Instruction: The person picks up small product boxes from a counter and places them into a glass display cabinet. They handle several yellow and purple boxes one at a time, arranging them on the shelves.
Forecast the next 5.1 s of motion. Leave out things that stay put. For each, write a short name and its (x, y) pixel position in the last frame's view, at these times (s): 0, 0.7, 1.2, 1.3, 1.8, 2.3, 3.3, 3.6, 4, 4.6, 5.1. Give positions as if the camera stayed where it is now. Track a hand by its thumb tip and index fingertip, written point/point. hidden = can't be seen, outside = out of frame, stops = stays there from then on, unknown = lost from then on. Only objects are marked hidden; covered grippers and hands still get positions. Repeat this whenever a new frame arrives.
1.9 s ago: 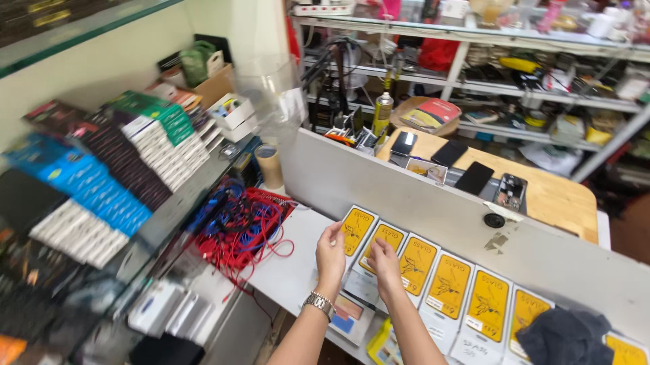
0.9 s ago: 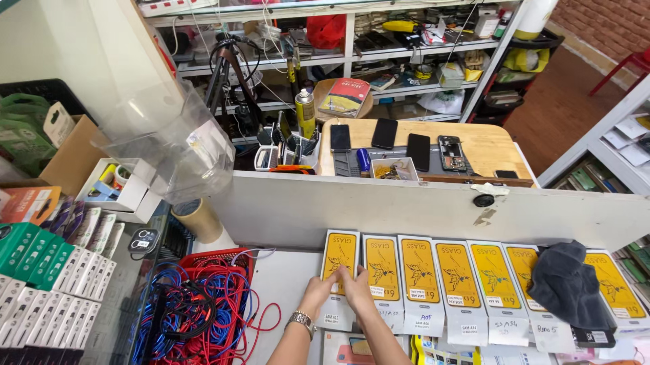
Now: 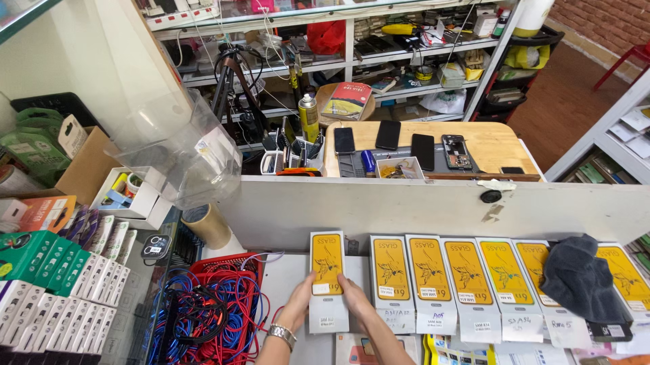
stack of yellow and white screen protector boxes: (327, 279) (393, 277) outside outside outside outside outside outside outside outside outside
left hand: (315, 271)/(327, 277) (371, 258)/(381, 273) (558, 342)/(552, 350) outside outside outside outside outside outside outside outside
right hand: (340, 275)/(335, 282) (414, 265)/(396, 271) outside/(574, 363) outside outside outside outside outside outside outside outside

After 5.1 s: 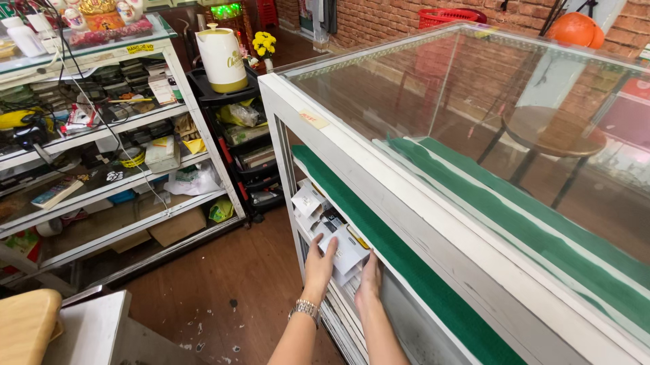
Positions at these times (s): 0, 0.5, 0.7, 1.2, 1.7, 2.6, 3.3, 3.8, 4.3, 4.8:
stack of yellow and white screen protector boxes: (345, 246) (340, 243) (324, 211) stops
left hand: (332, 240)/(320, 235) (324, 259)/(320, 254) (320, 268)/(319, 264) (276, 280)/(289, 276) outside unknown
right hand: (373, 250)/(370, 250) (373, 253)/(372, 254) (353, 262)/(351, 264) (317, 269)/(321, 261) (281, 347)/(281, 319) unknown

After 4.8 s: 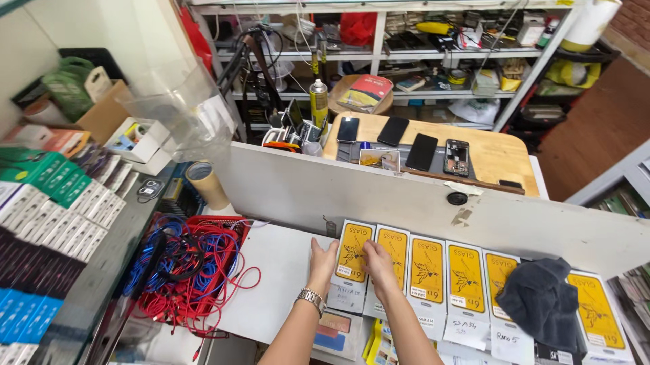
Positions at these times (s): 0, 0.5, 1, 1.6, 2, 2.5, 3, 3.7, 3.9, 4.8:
stack of yellow and white screen protector boxes: (351, 265) (349, 260) (352, 256) (333, 262) (336, 265) (337, 254) (375, 251) outside outside outside
left hand: (337, 241)/(315, 239) (351, 253)/(360, 263) (352, 245)/(359, 254) (333, 250)/(331, 252) (330, 255)/(335, 263) (323, 239)/(336, 251) (355, 223)/(371, 243) outside outside outside
right hand: (367, 244)/(367, 241) (381, 250)/(380, 247) (381, 243)/(381, 240) (345, 257)/(347, 255) (345, 254)/(358, 255) (352, 241)/(345, 251) (393, 233)/(388, 250) outside outside outside

